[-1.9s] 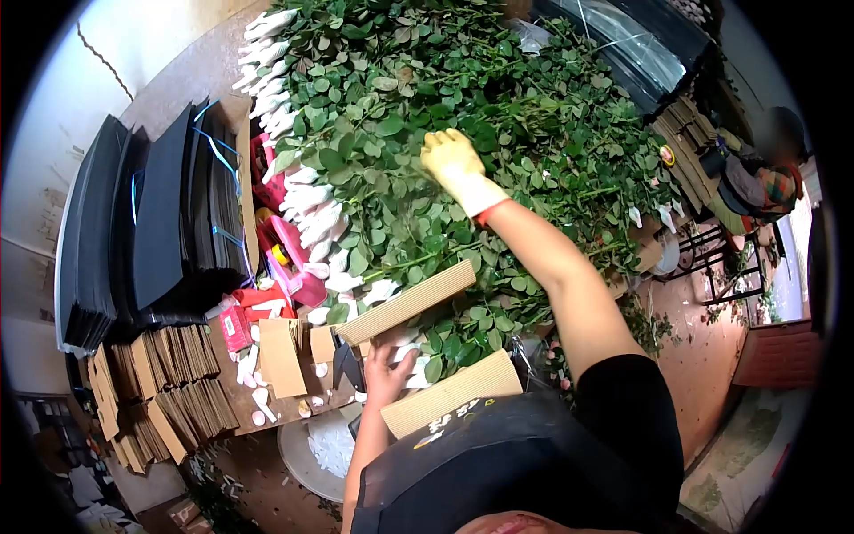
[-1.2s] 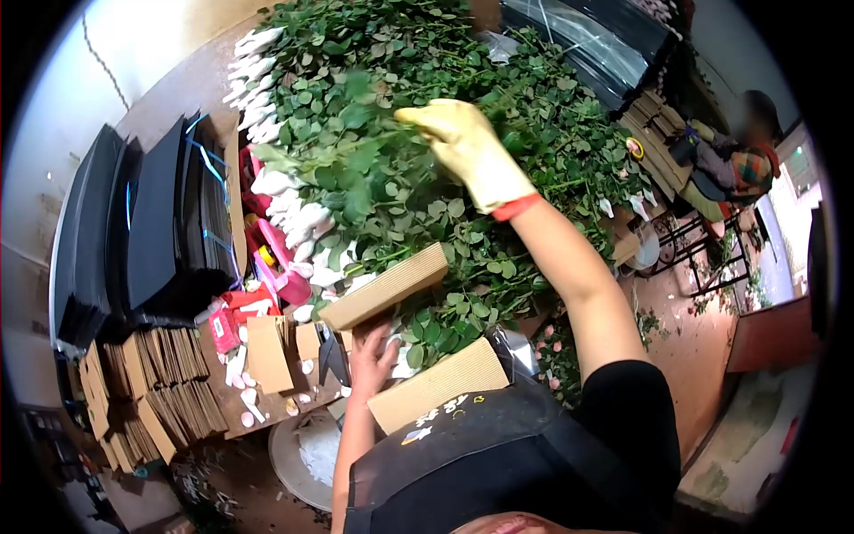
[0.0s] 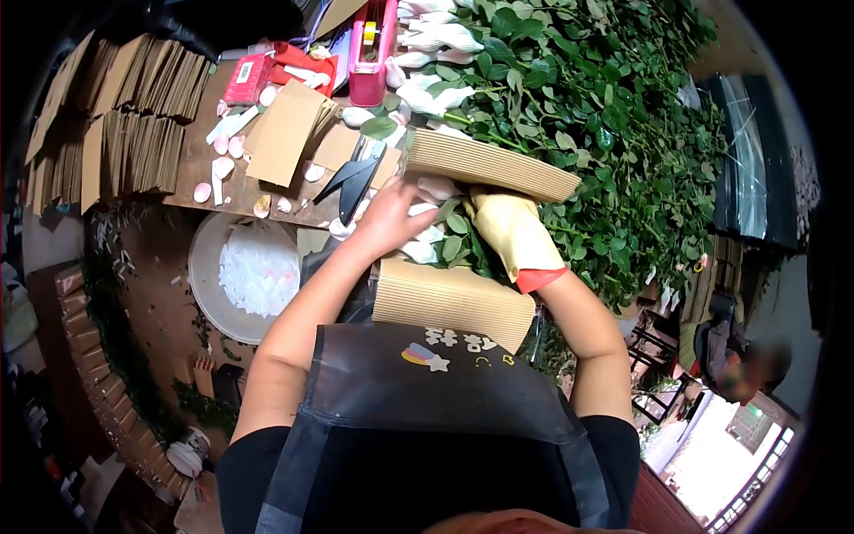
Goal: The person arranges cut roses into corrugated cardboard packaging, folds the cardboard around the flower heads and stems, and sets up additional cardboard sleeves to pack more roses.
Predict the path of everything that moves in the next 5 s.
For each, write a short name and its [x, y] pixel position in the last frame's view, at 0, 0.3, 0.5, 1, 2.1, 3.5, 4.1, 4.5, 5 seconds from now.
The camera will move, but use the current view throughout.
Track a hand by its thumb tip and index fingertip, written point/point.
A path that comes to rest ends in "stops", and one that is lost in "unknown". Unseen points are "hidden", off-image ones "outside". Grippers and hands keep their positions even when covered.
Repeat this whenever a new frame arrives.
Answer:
leafy pink rose stem: [480, 198] [475, 195] [470, 193] [465, 193] [449, 192] stops
bunch of white mesh bud sleeves: [430, 190] [428, 191] [395, 179] [414, 187] [373, 265] hidden hidden hidden hidden
left hand: [434, 209]/[425, 190] [431, 191]/[420, 195] [382, 179]/[384, 193] [397, 179]/[400, 186] [396, 222]/[389, 226] [382, 241]/[373, 214] [421, 252]/[406, 197] [425, 243]/[418, 208] [428, 224]/[413, 194]
right hand: [462, 205]/[473, 192] [465, 204]/[470, 192] [467, 203]/[471, 189] [468, 209]/[475, 192] [457, 237]/[475, 201] [434, 257]/[437, 250] [441, 247]/[450, 240] [438, 231]/[447, 222] [452, 213]/[448, 202]

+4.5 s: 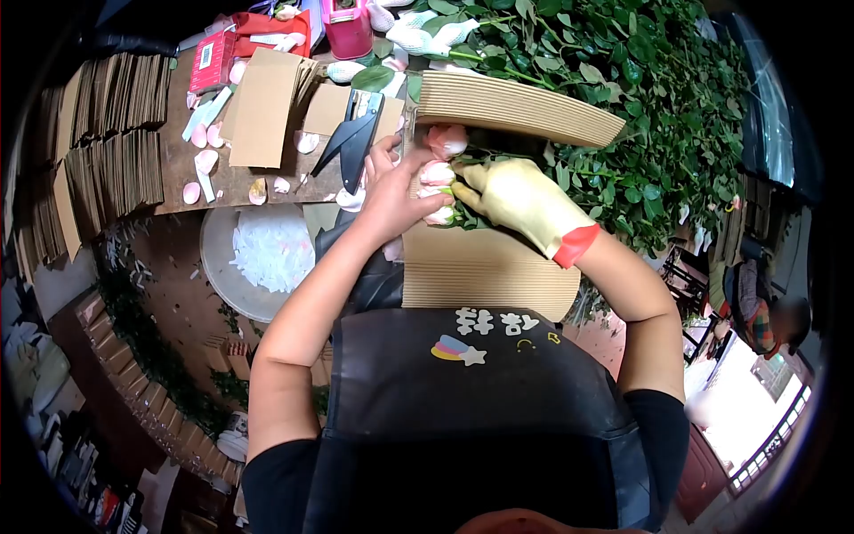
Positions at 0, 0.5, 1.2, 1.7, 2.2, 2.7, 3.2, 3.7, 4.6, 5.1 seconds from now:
corrugated cardboard wrap with clear film: [486, 270] [486, 270] [486, 270] [486, 270] [454, 263] [452, 259] [478, 260] stops
large corrugated cardboard sheet: hidden hidden hidden outside outside outside [581, 60] [509, 101] [473, 68] [504, 73]
left hand: [447, 201]/[434, 162] [447, 180]/[425, 148] [446, 168]/[429, 148] [444, 168]/[425, 139] outside outside [429, 195]/[394, 171] [414, 202]/[386, 214] [471, 216]/[473, 158] [481, 200]/[490, 147]
right hand: [461, 188]/[469, 176] [474, 166]/[467, 152] [472, 165]/[466, 147] [463, 174]/[449, 142] [465, 286]/[450, 237] [463, 273]/[446, 226] [580, 179]/[575, 167] [501, 232]/[483, 218] [439, 138]/[436, 97] [281, 142]/[271, 126]

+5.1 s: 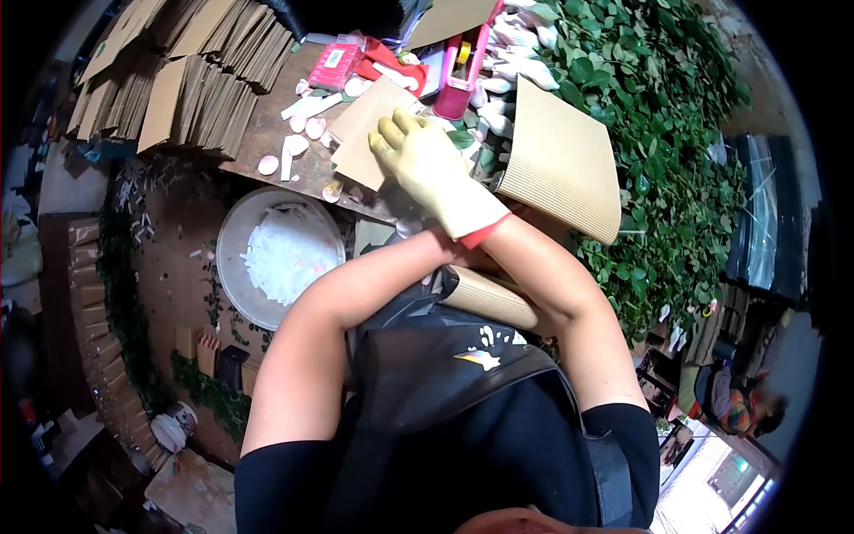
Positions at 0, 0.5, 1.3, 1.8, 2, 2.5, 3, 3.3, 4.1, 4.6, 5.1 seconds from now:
corrugated cardboard wrap with clear film: [490, 299] [490, 299] [490, 299] [480, 279] [481, 274] [490, 289] [508, 289] stops
large corrugated cardboard sheet: [560, 167] [562, 168] [584, 188] [583, 188] [579, 188] [586, 175] stops
small flat cardboard piece: [374, 140] [505, 239] [499, 254] [511, 232] [512, 233] [518, 241] stops
leafy pink rose stem: hidden hidden hidden hidden hidden hidden hidden hidden [613, 116] [613, 116] [683, 92]
left hand: [514, 256]/[530, 220] [493, 256]/[500, 233] [485, 250]/[488, 237] [488, 250]/[489, 238] [485, 247]/[489, 237] [481, 249]/[489, 234] [486, 247]/[496, 233] [488, 244]/[497, 232] [488, 241]/[500, 232] [476, 247]/[486, 235] [476, 246]/[485, 236]
right hand: [390, 157]/[385, 141] [521, 242]/[522, 254] [554, 266]/[546, 245] [516, 302]/[512, 289] [515, 298]/[510, 280] [537, 317]/[540, 277] [647, 158]/[641, 134] [628, 165]/[627, 153] [652, 134]/[651, 126] [633, 126]/[638, 107] [698, 107]/[690, 93]

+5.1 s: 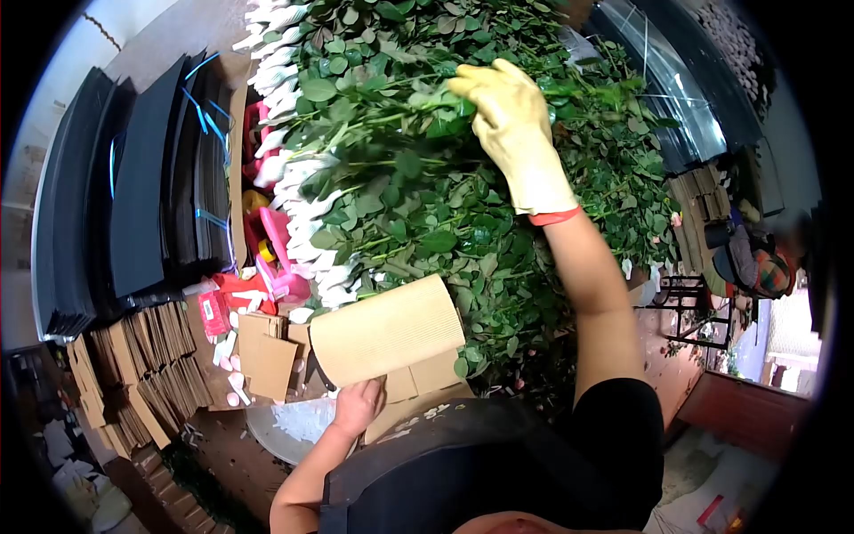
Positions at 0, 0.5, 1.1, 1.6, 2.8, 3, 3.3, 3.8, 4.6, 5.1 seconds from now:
leafy pink rose stem: [447, 101] [470, 223] [478, 346] [490, 357] [472, 364] stops
leafy pink rose stem: hidden hidden hidden hidden [457, 203] [456, 183] [501, 204] [479, 366] [479, 366] hidden
leafy pink rose stem: hidden hidden hidden hidden hidden hidden hidden hidden [498, 207] [479, 333]
left hand: [381, 388]/[381, 379] [381, 388]/[382, 374] [394, 401]/[375, 366] [393, 408]/[393, 390] [397, 409]/[394, 383] [396, 407]/[393, 384] [394, 392]/[394, 382] [393, 390]/[383, 368] [389, 378]/[384, 367] [388, 374]/[373, 356]
right hand: [477, 97]/[455, 91] [502, 234]/[493, 225] [532, 358]/[515, 353] [526, 349]/[518, 330] [476, 238]/[474, 224] [444, 174]/[451, 166] [559, 216]/[535, 194] [492, 327]/[490, 313] [565, 197]/[545, 183] [493, 327]/[486, 322]

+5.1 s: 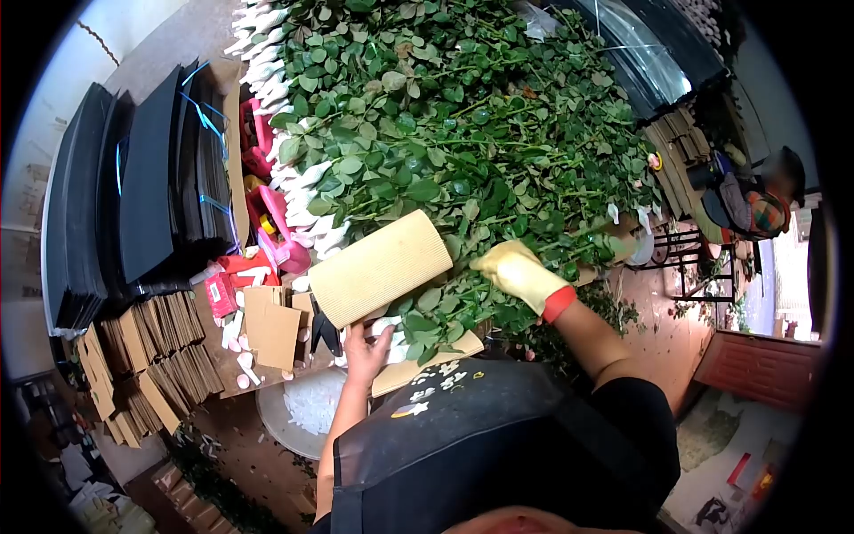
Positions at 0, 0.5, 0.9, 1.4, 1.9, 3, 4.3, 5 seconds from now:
leafy pink rose stem: hidden [441, 130] [469, 283] [405, 298] [402, 295] [397, 299] [410, 296] [412, 296]
bunch of white mesh bud sleeves: hidden hidden hidden [385, 307] [375, 309] [368, 320] [378, 330] [376, 352]
left hand: [391, 330]/[374, 314] [390, 330]/[373, 316] [394, 332]/[379, 316] [391, 327]/[374, 311] [375, 315]/[369, 321] [363, 314]/[365, 316] [373, 328]/[375, 331] [382, 345]/[379, 348]
right hand: [486, 271]/[478, 268] [451, 133]/[446, 129] [511, 248]/[495, 243] [396, 314]/[403, 297] [400, 306]/[409, 292] [406, 302]/[409, 282] [415, 308]/[411, 288] [416, 329]/[415, 303]

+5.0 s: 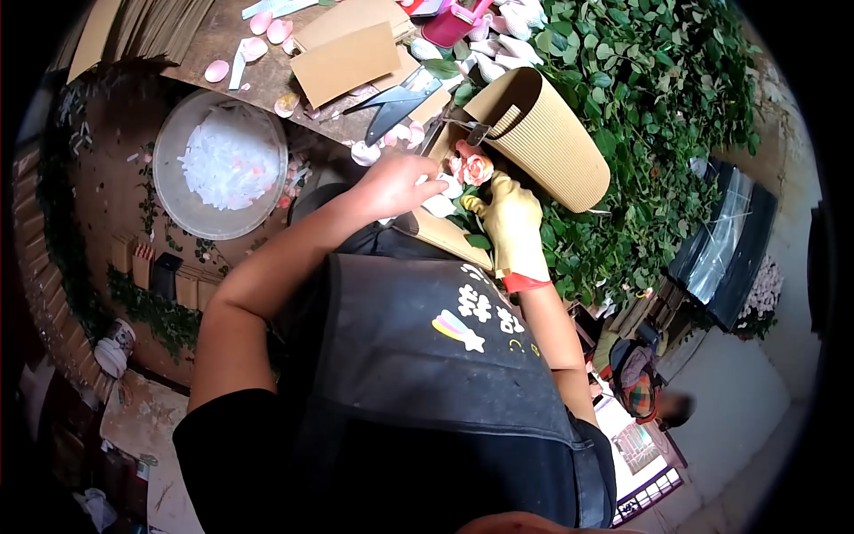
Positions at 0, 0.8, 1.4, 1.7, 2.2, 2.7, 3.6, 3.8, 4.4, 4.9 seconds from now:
leafy pink rose stem: [470, 223] [468, 220] [466, 215] [460, 217] [467, 221] [467, 221] [467, 221] [467, 221] [469, 219] [489, 223]
bunch of white mesh bud sleeves: [422, 184] [387, 212] [390, 221] [263, 193] hidden hidden hidden hidden hidden hidden
left hand: [442, 187]/[428, 185] [423, 208]/[410, 188] [426, 194]/[419, 197] [282, 167]/[269, 174] [491, 180]/[491, 159] [488, 183]/[483, 171] [374, 148]/[373, 154] [335, 178]/[330, 174] [413, 194]/[417, 188] [475, 224]/[475, 199]
right hand: [467, 203]/[497, 187] [467, 229]/[474, 218] [458, 214]/[467, 219] [461, 219]/[472, 221] [495, 180]/[505, 183] [496, 183]/[502, 188] [519, 190]/[525, 184] [500, 230]/[505, 218] [459, 226]/[469, 219] [479, 223]/[488, 213]

